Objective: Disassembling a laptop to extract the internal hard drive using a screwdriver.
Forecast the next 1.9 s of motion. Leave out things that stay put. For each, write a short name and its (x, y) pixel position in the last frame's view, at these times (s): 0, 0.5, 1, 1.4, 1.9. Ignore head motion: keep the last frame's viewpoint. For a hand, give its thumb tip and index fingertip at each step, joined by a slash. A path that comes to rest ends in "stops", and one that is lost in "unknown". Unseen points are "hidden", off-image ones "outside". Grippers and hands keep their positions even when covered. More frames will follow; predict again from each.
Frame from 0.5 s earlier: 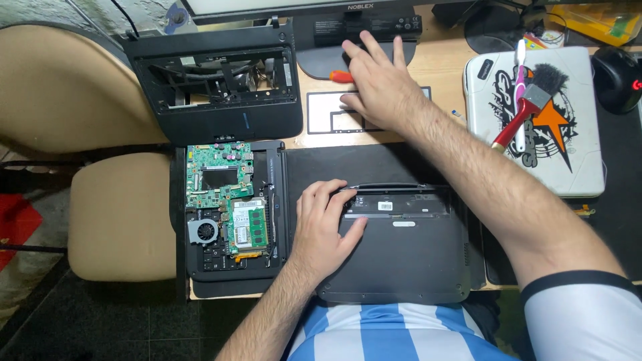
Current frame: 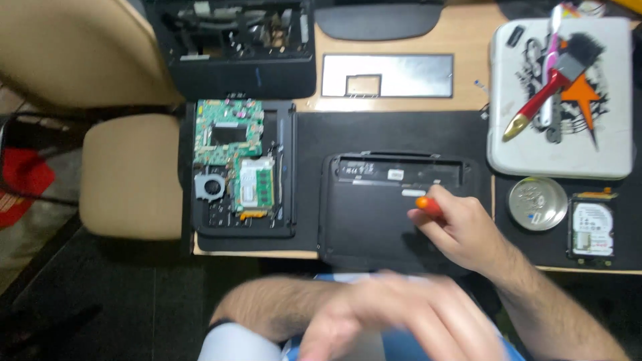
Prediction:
orange-handled screwdriver: (428, 206) (421, 217) (420, 220) (424, 219) (514, 208)
left hand: (372, 340)/(407, 287) (412, 353)/(438, 310) (421, 295)/(442, 281) outside (411, 255)/(390, 253)
right hand: (418, 215)/(428, 220) (411, 216)/(421, 223) (410, 219)/(419, 223) (410, 216)/(425, 224) (518, 206)/(485, 214)

